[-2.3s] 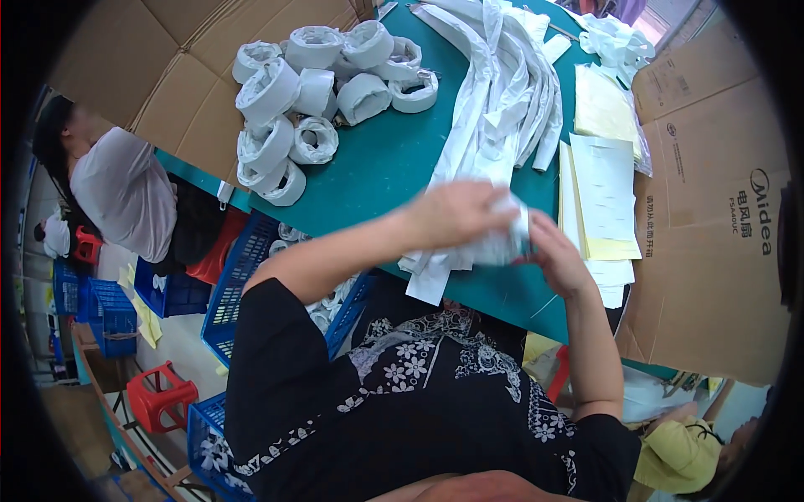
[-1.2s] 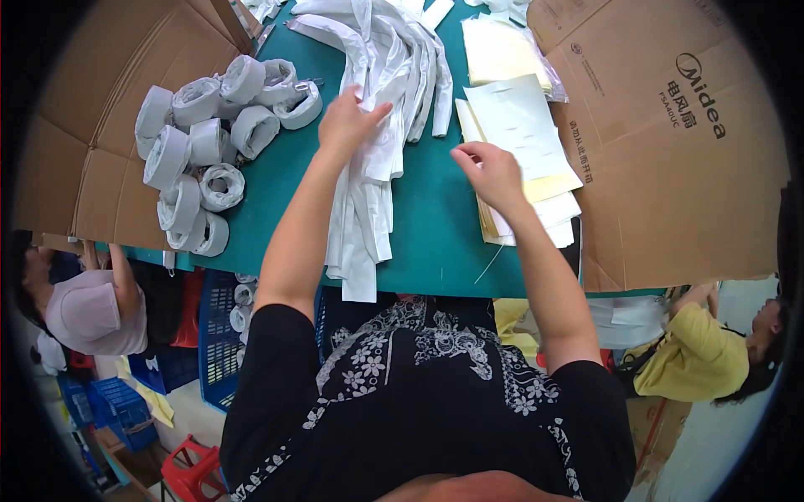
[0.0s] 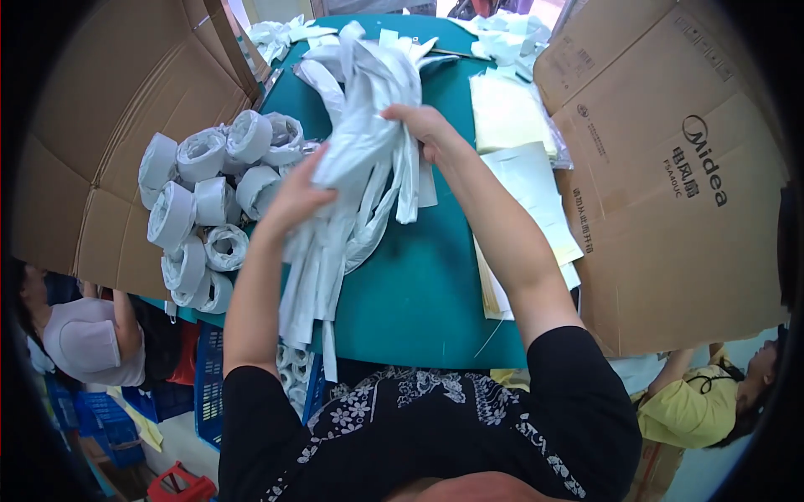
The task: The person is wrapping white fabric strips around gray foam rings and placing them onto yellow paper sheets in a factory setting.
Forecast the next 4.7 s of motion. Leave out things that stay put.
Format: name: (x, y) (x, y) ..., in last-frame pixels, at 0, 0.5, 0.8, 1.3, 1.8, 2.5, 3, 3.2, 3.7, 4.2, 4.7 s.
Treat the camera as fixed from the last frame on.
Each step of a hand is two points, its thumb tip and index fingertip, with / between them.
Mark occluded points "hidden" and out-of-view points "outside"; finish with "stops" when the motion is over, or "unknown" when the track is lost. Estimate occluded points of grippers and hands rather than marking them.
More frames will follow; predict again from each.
bunch of long white strips: (352, 157) (341, 211) stops
white wrapped belt strip: hidden (432, 188) (451, 204) (445, 214) (455, 231) (465, 237) (468, 242) (465, 244) (449, 245) (442, 251) (453, 286)
left hand: (334, 200)/(328, 150) (396, 248)/(401, 215) (436, 233)/(438, 236) (454, 238)/(460, 244) (466, 246)/(469, 245) (468, 250)/(468, 250) (478, 265)/(478, 255) (479, 270)/(480, 252) (436, 353)/(459, 348) (426, 365)/(440, 360) (444, 365)/(453, 353)
right hand: (383, 118)/(387, 123) (439, 223)/(442, 232) (468, 257)/(461, 253) (449, 304)/(443, 309) (450, 320)/(441, 324) (481, 300)/(456, 301) (469, 301)/(448, 310) (486, 295)/(448, 303) (455, 277)/(430, 278) (433, 239)/(420, 239) (459, 194)/(441, 198)

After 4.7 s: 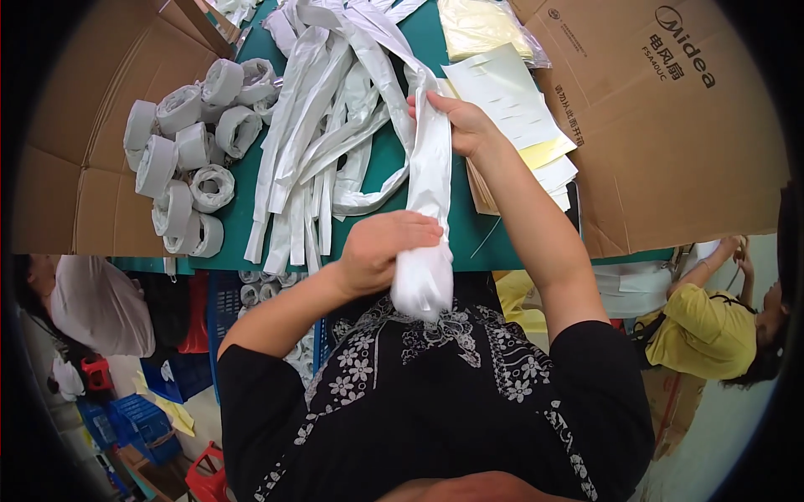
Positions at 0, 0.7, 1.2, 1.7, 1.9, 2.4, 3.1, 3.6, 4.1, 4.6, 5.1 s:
white wrapped belt strip: (430, 176) (413, 186) (422, 192) (431, 188) (434, 209) (414, 191) (421, 192) (418, 202) (423, 179) (456, 194) (615, 148)
left hand: (425, 253)/(434, 240) (426, 192)/(437, 196) (407, 197)/(438, 200) (409, 232)/(416, 200) (420, 237)/(425, 220) (402, 169)/(411, 194) (422, 230)/(419, 215) (420, 183)/(428, 195) (431, 171)/(431, 157) (429, 181)/(443, 183) (532, 142)/(522, 135)
right hand: (428, 93)/(411, 100) (415, 199)/(412, 179) (433, 214)/(418, 185) (431, 184)/(415, 185) (430, 187)/(406, 181) (420, 189)/(409, 177) (426, 192)/(418, 151) (432, 190)/(421, 164) (454, 175)/(460, 138) (464, 223)/(476, 188) (636, 179)/(625, 156)

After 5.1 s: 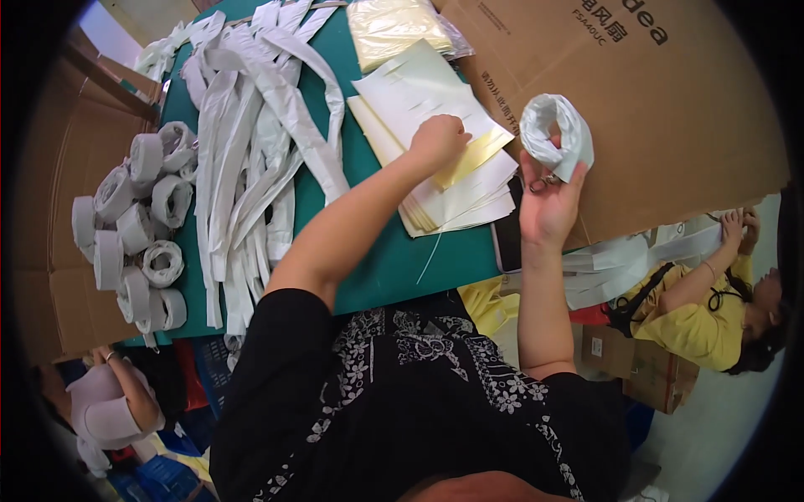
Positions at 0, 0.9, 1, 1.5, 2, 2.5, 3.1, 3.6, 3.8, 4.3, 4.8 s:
white wrapped belt strip: (557, 134) (498, 115) (503, 117) (478, 112) (379, 151) (380, 151) (365, 158) (311, 218) (302, 228) (306, 229) (327, 192)
small white adhesive label: hidden (457, 129) (464, 127) (426, 147) (364, 184) (346, 176) hidden hidden hidden hidden (326, 189)
left hand: (466, 141)/(455, 136) (464, 139)/(452, 140) (468, 137)/(454, 142) (221, 87)/(234, 81) (377, 185)/(364, 203) (365, 196)/(320, 185) (354, 210)/(348, 192) (337, 283)/(342, 214) (325, 298)/(342, 241) (321, 305)/(338, 235) (278, 249)/(273, 219)
right hand: (586, 166)/(570, 141) (511, 128)/(507, 116) (512, 129)/(508, 117) (482, 121)/(478, 111) (393, 187)/(404, 150) (380, 195)/(385, 163) (377, 214)/(376, 186) (355, 274)/(347, 222) (345, 289)/(332, 239) (334, 283)/(323, 236) (353, 240)/(347, 213)

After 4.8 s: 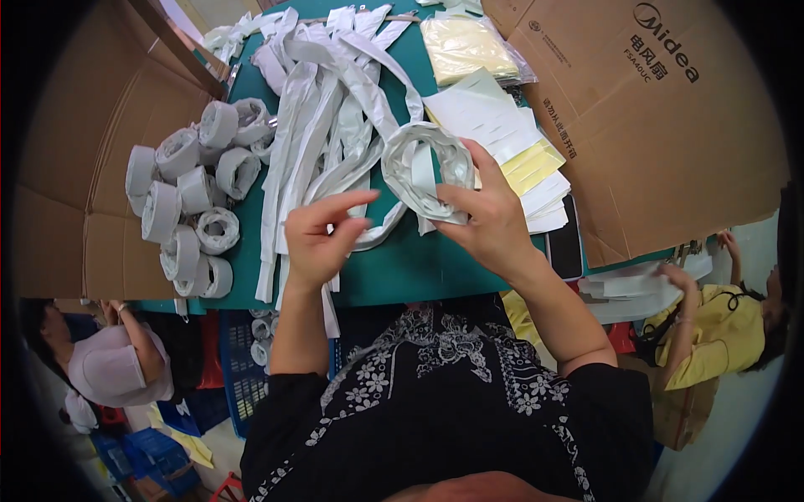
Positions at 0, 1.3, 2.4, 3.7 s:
white wrapped belt strip: (428, 171) (423, 216) (396, 228) (243, 219)
white wrapped belt strip: (369, 98) (369, 98) (369, 98) (371, 151)
small white adhesive label: (423, 169) (437, 178) (410, 215) hidden
left hand: (370, 215)/(368, 188) (426, 223)/(423, 201) (396, 240)/(402, 227) (403, 212)/(406, 218)
right hand: (439, 220)/(441, 193) (437, 238)/(426, 210) (413, 211)/(404, 226) (382, 142)/(379, 159)

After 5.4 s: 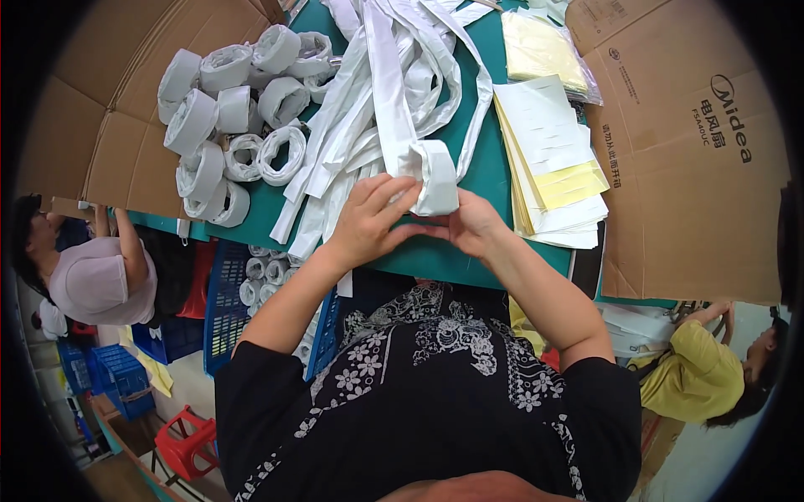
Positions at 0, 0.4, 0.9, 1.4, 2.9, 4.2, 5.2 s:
white wrapped belt strip: (421, 163) (419, 190) (423, 191) (419, 212) (612, 193) (542, 138) (538, 137)
left hand: (405, 212)/(411, 194) (412, 232)/(409, 229) (402, 201)/(402, 197) (418, 240)/(420, 228) (565, 146)/(549, 152) (531, 159)/(515, 160) (511, 175)/(511, 156)
right hand: (435, 186)/(419, 187) (431, 194)/(410, 158) (420, 199)/(404, 192) (424, 208)/(413, 166) (617, 219)/(613, 201) (531, 167)/(539, 149) (520, 175)/(534, 159)

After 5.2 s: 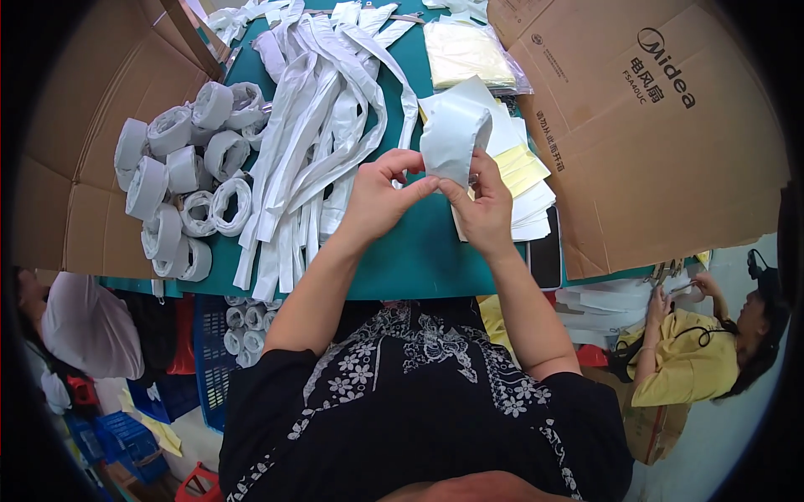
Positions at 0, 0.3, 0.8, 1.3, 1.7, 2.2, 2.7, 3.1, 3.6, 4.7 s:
white wrapped belt strip: (454, 142) (428, 147) (394, 162) (424, 148) (408, 216) (410, 239) (394, 243) (401, 231) (402, 243) (224, 175)
small white adhesive label: hidden hidden hidden (444, 159) (423, 208) (426, 223) (414, 219) (415, 215) (416, 219) hidden
left hand: (434, 186)/(431, 167) (423, 197)/(433, 167) (392, 227)/(412, 178) (393, 186)/(368, 146) (414, 216)/(415, 207) (407, 260)/(425, 230) (403, 232)/(406, 219) (400, 231)/(409, 216) (392, 258)/(408, 237) (238, 159)/(233, 149)
right hand: (442, 183)/(455, 164) (433, 205)/(446, 174) (406, 224)/(418, 168) (418, 192)/(429, 170) (423, 235)/(426, 219) (427, 242)/(422, 231) (415, 260)/(407, 233) (408, 234)/(405, 220) (413, 233)/(414, 229) (407, 161)/(421, 178)

